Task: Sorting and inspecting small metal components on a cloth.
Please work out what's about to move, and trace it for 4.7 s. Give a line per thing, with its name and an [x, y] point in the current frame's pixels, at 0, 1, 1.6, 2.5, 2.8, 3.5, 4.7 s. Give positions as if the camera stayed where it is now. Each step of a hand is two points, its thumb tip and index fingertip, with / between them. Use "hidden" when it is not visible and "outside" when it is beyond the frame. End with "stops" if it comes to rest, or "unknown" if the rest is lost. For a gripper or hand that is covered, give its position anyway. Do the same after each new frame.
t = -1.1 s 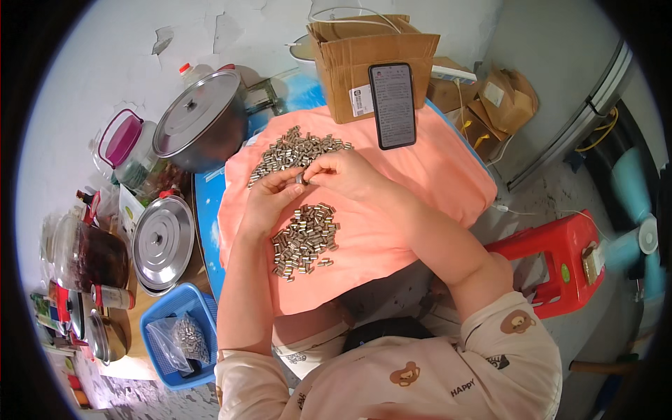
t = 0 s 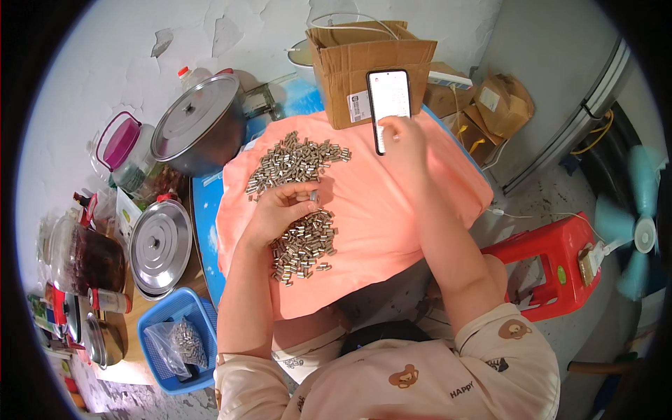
small silver metal ring piece: [313, 196] [294, 178] [293, 181] [296, 182] [294, 181] [295, 182] [302, 186]
left hand: [313, 207]/[317, 189] [291, 187]/[293, 171] [295, 189]/[296, 173] [294, 187]/[296, 173] [296, 188]/[297, 171] [297, 191]/[298, 173] [302, 196]/[305, 180]
right hand: [381, 130]/[375, 130] [305, 175]/[306, 172] [304, 181]/[306, 177] [317, 185]/[312, 179] [315, 187]/[312, 182] [306, 180]/[306, 179] [320, 180]/[319, 178]

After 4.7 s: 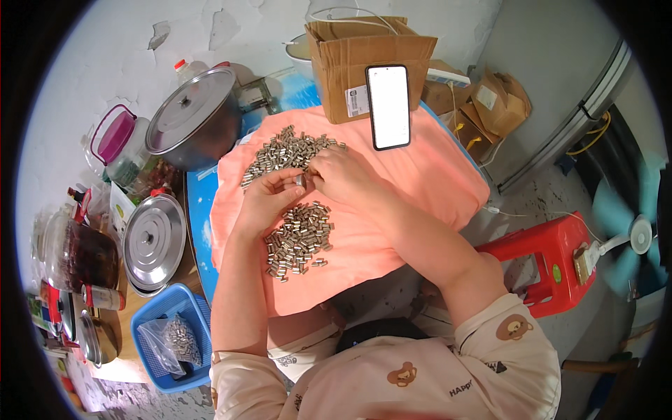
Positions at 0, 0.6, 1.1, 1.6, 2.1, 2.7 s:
small silver metal ring piece: [299, 181] [292, 177] [298, 181] [301, 180] [292, 169] [297, 176]
left hand: [299, 191]/[302, 174] [294, 185]/[296, 168] [297, 187]/[300, 170] [300, 189]/[303, 172] [296, 177]/[294, 162] [301, 183]/[301, 168]
right hand: [317, 175]/[316, 172] [304, 177]/[305, 174] [306, 177]/[306, 175] [316, 175]/[314, 172] [317, 170]/[313, 167] [311, 170]/[309, 168]

